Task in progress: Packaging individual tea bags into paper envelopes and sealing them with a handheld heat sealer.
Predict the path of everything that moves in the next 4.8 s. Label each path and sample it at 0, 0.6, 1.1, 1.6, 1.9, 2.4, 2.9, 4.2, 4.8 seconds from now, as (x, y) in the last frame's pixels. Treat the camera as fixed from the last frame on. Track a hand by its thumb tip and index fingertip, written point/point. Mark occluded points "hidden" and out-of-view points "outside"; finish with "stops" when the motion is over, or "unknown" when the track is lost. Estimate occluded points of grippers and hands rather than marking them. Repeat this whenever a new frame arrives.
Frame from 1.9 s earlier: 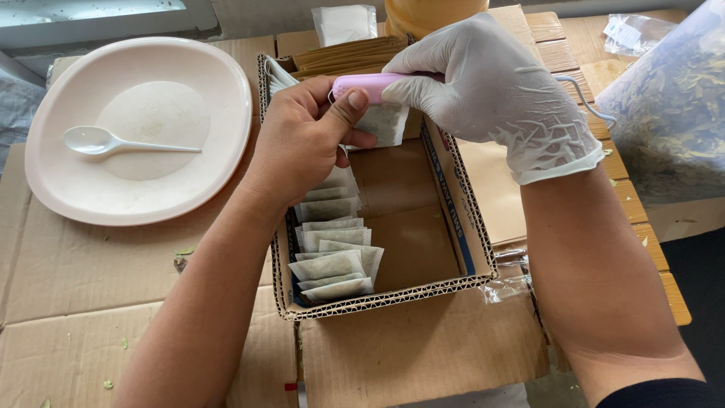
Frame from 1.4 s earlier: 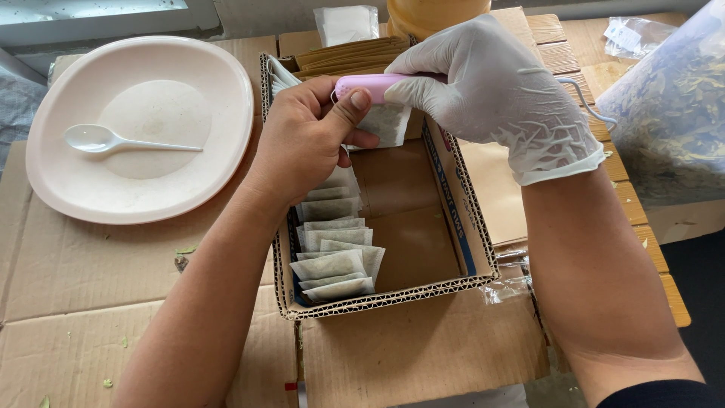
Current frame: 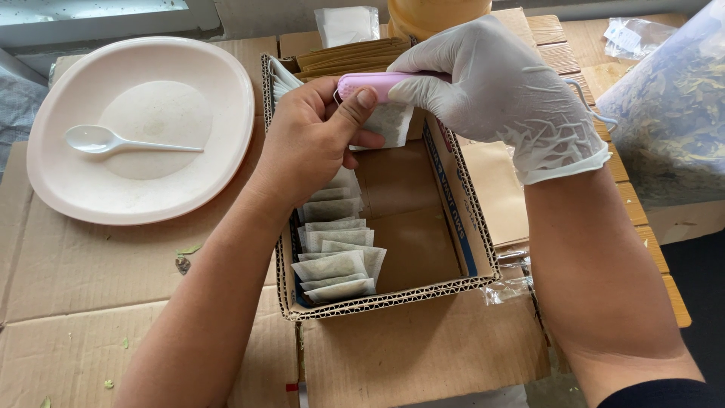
pink handheld heat sealer: (385, 86) (448, 68) (481, 77) (470, 103) (463, 112) (488, 118) stops
filled white tea bag: (387, 122) (388, 126) (389, 125) (422, 118) (429, 127) (379, 112) (386, 132) (386, 128) (408, 125)
left hand: (376, 93)/(382, 94) (378, 122)/(375, 92) (380, 122)/(377, 86) (409, 112)/(422, 78) (418, 122)/(436, 101) (370, 106)/(371, 69) (376, 121)/(372, 79) (368, 129)/(369, 109) (444, 124)/(434, 111)
right hand: (380, 87)/(383, 98) (404, 89)/(480, 81) (451, 99)/(519, 88) (451, 124)/(486, 106) (459, 139)/(468, 124) (436, 69)/(426, 49) (408, 104)/(366, 82) (403, 103)/(377, 70) (467, 103)/(468, 109)

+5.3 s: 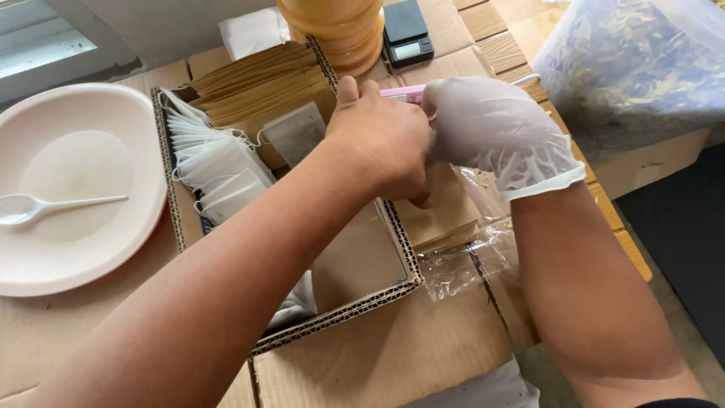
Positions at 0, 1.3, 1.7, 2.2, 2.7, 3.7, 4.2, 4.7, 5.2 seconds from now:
brown paper envelope: (439, 204) (421, 128) (345, 91) (299, 164) (268, 157) (276, 152) (278, 155) (267, 150) (277, 152)
left hand: (434, 210)/(409, 148) (386, 136)/(390, 127) (293, 101)/(268, 108) (303, 224)/(222, 86) (323, 207)/(215, 84) (320, 193)/(236, 104) (318, 191)/(234, 127) (319, 190)/(229, 126) (324, 187)/(235, 123)
right hand: (433, 164)/(442, 142) (399, 172)/(427, 142) (384, 120)/(384, 83) (332, 143)/(271, 91) (259, 143)/(200, 103) (263, 133)/(300, 150) (263, 140)/(275, 107) (256, 112)/(249, 102) (282, 133)/(260, 123)

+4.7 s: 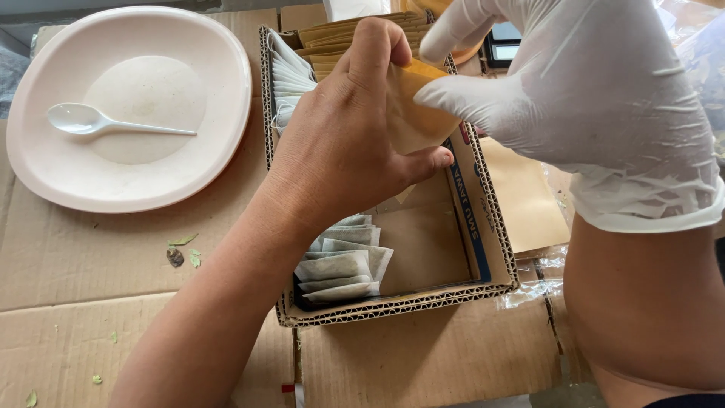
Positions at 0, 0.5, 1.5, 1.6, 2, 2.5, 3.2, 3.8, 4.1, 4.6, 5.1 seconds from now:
brown paper envelope: (418, 111) (419, 115) (428, 99) (431, 94) (432, 82) (435, 82) (433, 79) (431, 82) (422, 68) (429, 79) (429, 78)
left hand: (453, 165)/(397, 75) (452, 164)/(397, 74) (443, 180)/(401, 18) (438, 177)/(396, 13) (425, 161)/(401, 12) (427, 168)/(409, 7) (428, 163)/(413, 7) (430, 170)/(396, 13) (436, 175)/(398, 5) (446, 179)/(410, 48) (437, 162)/(404, 39)
right hand: (433, 67)/(427, 54) (443, 96)/(420, 81) (439, 60)/(465, 107) (445, 56)/(463, 91) (448, 44)/(472, 70) (438, 57)/(463, 83) (458, 68)/(466, 95) (451, 75)/(516, 82) (426, 85)/(419, 51) (430, 96)/(409, 21) (456, 89)/(467, 65)

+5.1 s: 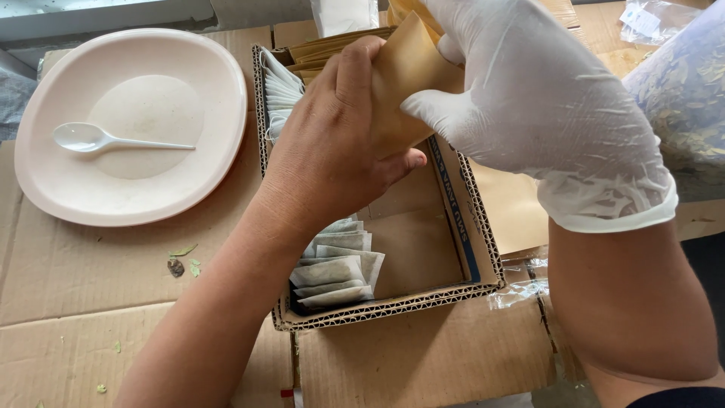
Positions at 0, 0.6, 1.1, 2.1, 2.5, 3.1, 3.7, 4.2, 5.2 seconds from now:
brown paper envelope: (408, 88) (411, 91) (405, 92) (390, 112) (398, 105) (397, 103) (394, 101) (389, 106) (385, 98)
left hand: (422, 167)/(383, 53) (426, 178)/(375, 22) (434, 162)/(396, 25) (423, 160)/(362, 52) (421, 179)/(376, 46) (416, 172)/(368, 76) (421, 157)/(365, 81) (422, 160)/(377, 68) (415, 147)/(366, 67)
right hand: (433, 98)/(441, 75) (446, 88)/(474, 69) (436, 92)/(468, 79) (387, 136)/(324, 4) (396, 126)/outside (397, 136)/outside (415, 117)/outside (423, 111)/outside (405, 100)/(368, 66)

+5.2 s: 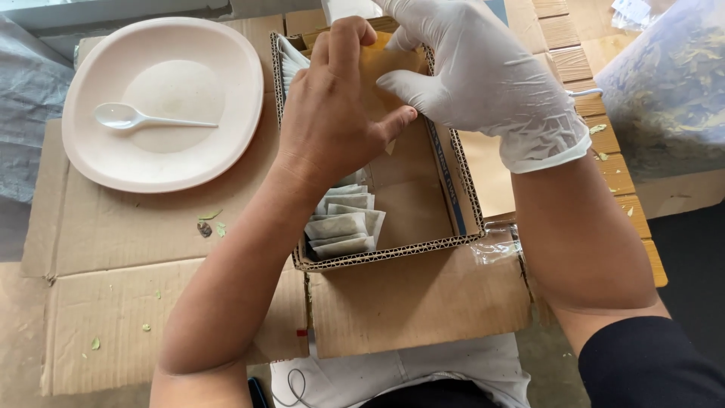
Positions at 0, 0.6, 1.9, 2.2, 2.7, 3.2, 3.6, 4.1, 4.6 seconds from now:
right hand: (400, 74)/(372, 47) (409, 74)/(401, 59) (395, 67)/(375, 66) (393, 69)/(370, 59) (392, 76)/(375, 76) (393, 73)/(385, 57) (388, 72)/(388, 86) (394, 76)/(402, 79) (386, 82)/(426, 81)

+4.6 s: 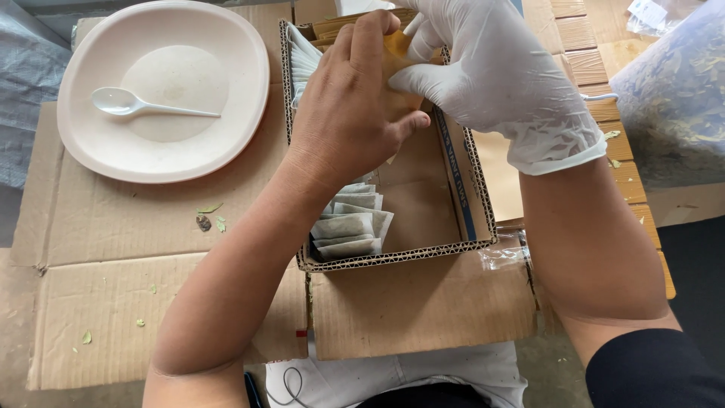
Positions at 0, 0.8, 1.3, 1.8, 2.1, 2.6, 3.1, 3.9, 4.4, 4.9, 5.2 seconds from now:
filled white tea bag: hidden hidden (427, 56) (421, 35) (432, 27) (437, 30) (437, 32) (400, 31) (409, 29) (415, 30) (416, 26)
left hand: (428, 124)/(394, 36) (422, 129)/(384, 25) (422, 131)/(386, 55) (421, 129)/(386, 60) (422, 129)/(385, 47) (426, 126)/(385, 47) (425, 125)/(387, 38) (432, 125)/(370, 23) (431, 125)/(366, 14) (432, 126)/(363, 6) (433, 128)/(364, 2)
right hand: (403, 76)/(448, 76) (412, 47)/(407, 39) (425, 49)/(433, 64) (467, 12)/(489, 30) (472, 14)/(497, 29) (458, 43)/(478, 53) (458, 86)/(475, 93) (415, 25)/(453, 38) (413, 31)/(459, 33) (422, 49)/(452, 51) (421, 35)/(469, 54)

